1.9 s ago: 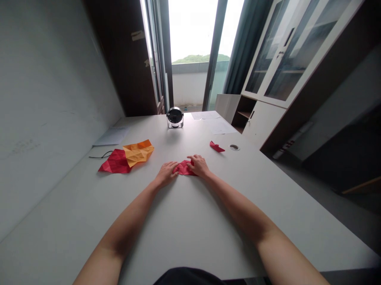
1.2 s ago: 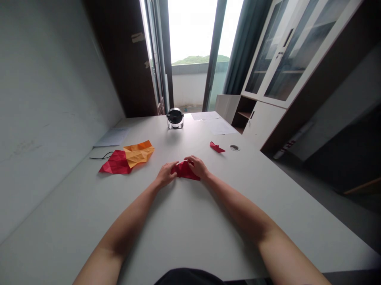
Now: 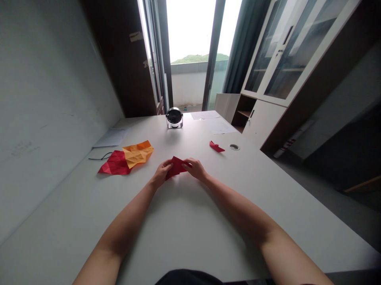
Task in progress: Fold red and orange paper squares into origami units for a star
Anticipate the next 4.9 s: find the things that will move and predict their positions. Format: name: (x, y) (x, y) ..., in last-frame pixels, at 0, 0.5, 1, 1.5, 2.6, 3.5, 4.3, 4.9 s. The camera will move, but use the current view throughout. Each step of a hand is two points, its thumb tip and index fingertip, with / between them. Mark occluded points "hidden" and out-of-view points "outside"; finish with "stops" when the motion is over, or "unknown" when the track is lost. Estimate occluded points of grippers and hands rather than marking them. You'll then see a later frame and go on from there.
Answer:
right hand: (183, 164)/(182, 164) (183, 166)/(182, 168) (183, 163)/(186, 168) (188, 157)/(192, 164) (186, 158)/(189, 164) (180, 161)/(180, 162) (184, 164)/(184, 160) (183, 164)/(183, 163)

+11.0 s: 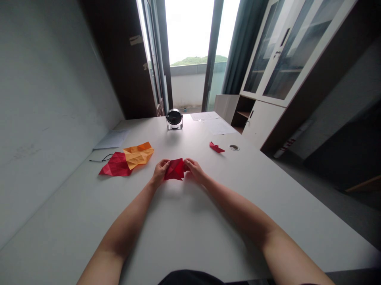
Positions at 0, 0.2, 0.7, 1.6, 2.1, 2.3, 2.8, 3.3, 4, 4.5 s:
red folded origami paper: (175, 169) (173, 165) (175, 163) (180, 163) (176, 165) (176, 165) (174, 169) (179, 166) (177, 169) (173, 170)
left hand: (170, 162)/(170, 162) (166, 160)/(167, 160) (167, 160)/(167, 161) (172, 165)/(172, 164) (175, 166)/(175, 165) (175, 167)/(175, 165) (174, 165)/(175, 161) (175, 166)/(176, 162) (176, 167)/(178, 166) (173, 164)/(173, 167)
right hand: (185, 160)/(184, 166) (183, 163)/(180, 166) (180, 168)/(179, 166) (184, 162)/(181, 164) (179, 167)/(176, 168) (179, 168)/(176, 168) (178, 170)/(183, 171) (181, 168)/(185, 169) stops

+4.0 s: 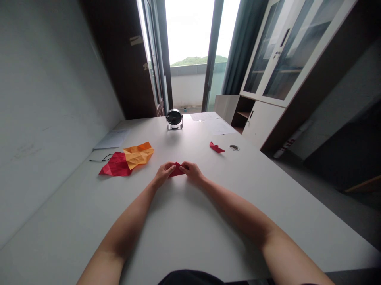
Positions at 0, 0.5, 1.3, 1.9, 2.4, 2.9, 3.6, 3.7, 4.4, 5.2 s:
left hand: (176, 167)/(178, 166) (173, 164)/(173, 167) (171, 162)/(172, 164) (175, 164)/(176, 167) (174, 163)/(174, 165) (175, 165)/(176, 166) (176, 164)/(177, 169) (176, 164)/(177, 169) (175, 165)/(174, 165) (174, 165)/(170, 160)

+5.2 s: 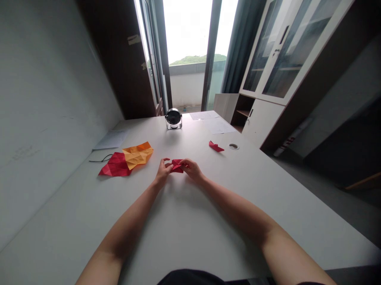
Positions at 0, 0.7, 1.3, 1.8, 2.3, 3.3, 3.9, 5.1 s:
left hand: (174, 165)/(169, 160) (174, 163)/(172, 164) stops

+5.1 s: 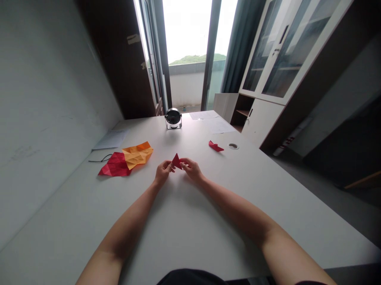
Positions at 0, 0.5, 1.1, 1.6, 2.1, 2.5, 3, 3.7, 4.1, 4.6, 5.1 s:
red folded origami paper: (176, 162) (178, 165) (177, 164) (177, 164) (177, 166) (178, 165) (179, 165) (179, 166) (178, 169) stops

